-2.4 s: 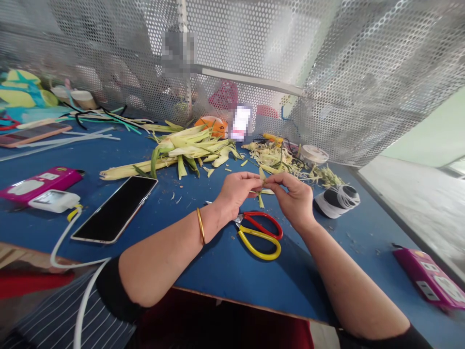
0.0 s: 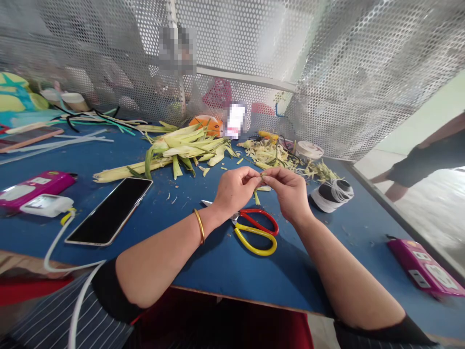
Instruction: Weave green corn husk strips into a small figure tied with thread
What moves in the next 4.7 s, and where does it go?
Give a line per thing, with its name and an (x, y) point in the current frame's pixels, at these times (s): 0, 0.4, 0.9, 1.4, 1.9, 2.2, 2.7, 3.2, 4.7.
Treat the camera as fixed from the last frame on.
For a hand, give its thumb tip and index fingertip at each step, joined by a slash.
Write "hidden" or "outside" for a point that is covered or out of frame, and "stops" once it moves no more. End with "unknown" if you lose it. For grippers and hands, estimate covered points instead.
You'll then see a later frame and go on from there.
right hand: (262, 177)/(262, 176) (262, 179)/(259, 180) (264, 177)/(259, 181) (263, 174)/(263, 181) (258, 180)/(261, 181) (270, 173)/(272, 176) (267, 173)/(268, 175) (259, 177)/(260, 179) (289, 194)/(287, 195)

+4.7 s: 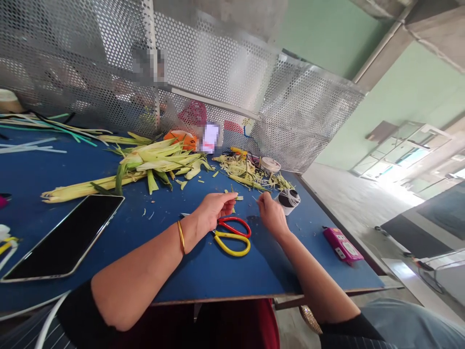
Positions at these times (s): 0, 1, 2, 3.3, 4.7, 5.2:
red and yellow handled scissors: (227, 233) (227, 233) (281, 242) (260, 246) stops
left hand: (239, 193)/(235, 198) (238, 199)/(234, 201) (239, 200)/(235, 203) (231, 191)/(226, 195) (235, 189)/(232, 193) (232, 192)/(234, 194)
right hand: (258, 202)/(257, 203) (238, 238)/(235, 231) (277, 227)/(269, 236) (255, 245)/(258, 240) (229, 194)/(226, 193) (240, 191)/(238, 193)

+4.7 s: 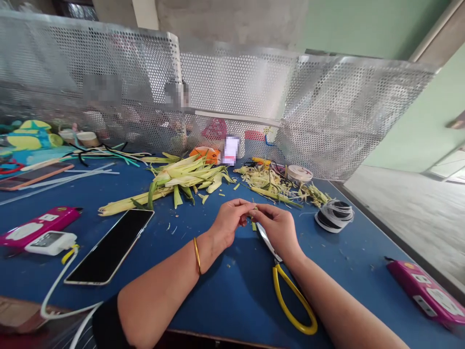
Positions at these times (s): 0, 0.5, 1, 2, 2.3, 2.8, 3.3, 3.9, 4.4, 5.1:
left hand: (256, 205)/(252, 209) (253, 207)/(255, 210) (254, 213)/(247, 217) (256, 207)/(254, 216) (256, 207)/(253, 217) (254, 206)/(252, 216) (254, 207)/(251, 217) (255, 209)/(252, 220) (254, 208)/(252, 217) (256, 206)/(255, 213)
right hand: (249, 211)/(247, 209) (262, 207)/(260, 209) (272, 202)/(273, 204) (269, 204)/(268, 210) (258, 213)/(255, 218) (259, 212)/(256, 215) (262, 211)/(258, 213) stops

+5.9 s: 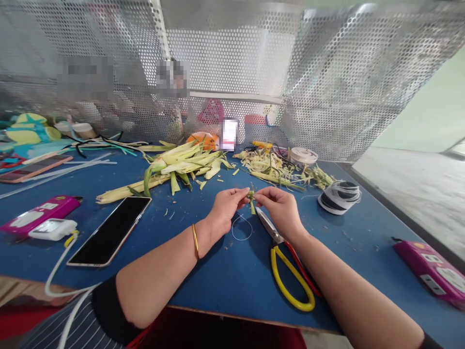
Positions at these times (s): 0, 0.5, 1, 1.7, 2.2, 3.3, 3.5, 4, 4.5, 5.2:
red and yellow handled scissors: (286, 258) (286, 258) (286, 258) (286, 258) (286, 258) (239, 216) (237, 215) (242, 219) (244, 216) (247, 212)
small folded corn husk piece: (251, 195) (252, 196) (255, 195) (259, 196) (235, 173) (220, 166) (215, 166) (220, 170) (224, 173) (227, 174)
left hand: (253, 187)/(248, 195) (254, 189)/(250, 198) (255, 188)/(253, 198) (257, 193)/(254, 197) (235, 173)/(234, 176) (220, 161)/(219, 167) (215, 159)/(214, 166) (220, 165)/(219, 170) (227, 172)/(226, 175) (230, 170)/(227, 175)
right hand: (254, 195)/(255, 197) (255, 197)/(257, 203) (259, 192)/(261, 197) (263, 191)/(266, 198) (271, 201)/(273, 207) (226, 223)/(235, 197) (227, 217)/(235, 203) (236, 216)/(240, 205) (241, 213)/(245, 200) (246, 210)/(249, 199)

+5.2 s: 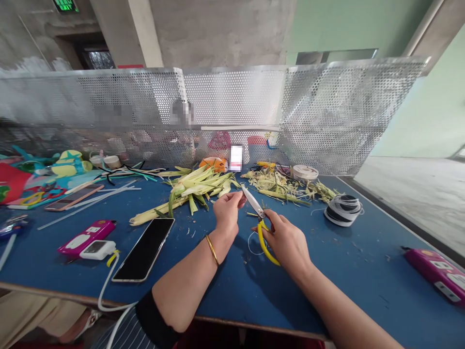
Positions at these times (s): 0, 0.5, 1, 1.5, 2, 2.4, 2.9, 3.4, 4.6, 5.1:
red and yellow handled scissors: (264, 225) (299, 200) (297, 211) (302, 214) stops
small folded corn husk piece: (242, 193) (245, 192) (260, 206) (265, 212) (268, 211) (279, 205) (285, 197) (267, 214) hidden hidden
cross-shaped corn husk figure: (253, 215) (253, 215) (253, 215) (253, 215) (253, 215) (270, 213) (275, 203) (260, 210) (258, 215) (260, 214)
left hand: (244, 190)/(242, 194) (247, 192)/(244, 196) (259, 203)/(258, 206) (266, 210)/(266, 213) (259, 204)/(262, 208) (263, 213)/(260, 210) (262, 202)/(264, 204) (260, 212)/(260, 213) (270, 216)/(272, 213) (271, 217)/(273, 212)
right hand: (261, 224)/(262, 215) (298, 201)/(301, 197) (299, 208)/(304, 210) (264, 212)/(264, 218) (270, 209)/(273, 213) (279, 204)/(281, 209) (286, 198)/(286, 201) (268, 217)/(270, 218) (271, 214)/(272, 218) (270, 214)/(274, 215)

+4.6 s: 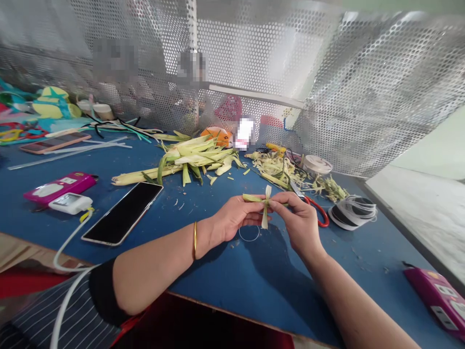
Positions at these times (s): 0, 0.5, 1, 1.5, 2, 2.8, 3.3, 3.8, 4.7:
cross-shaped corn husk figure: (265, 203) (268, 203) (267, 203) (265, 201) (267, 207) (267, 206) (265, 205) (268, 209) (275, 206)
left hand: (269, 204)/(272, 200) (271, 205)/(274, 200) (270, 206)/(274, 199) (264, 202)/(270, 198) (268, 204)/(270, 211) (266, 201)/(266, 209) (266, 203)/(266, 208) (265, 212)/(267, 215) (275, 208)/(271, 204)
right hand: (271, 201)/(271, 206) (271, 202)/(274, 203) (271, 200)/(273, 203) (277, 200)/(278, 201) (268, 206)/(272, 210) (275, 200)/(274, 196) (270, 208)/(264, 210) (269, 208)/(271, 212) (274, 200)/(277, 199)

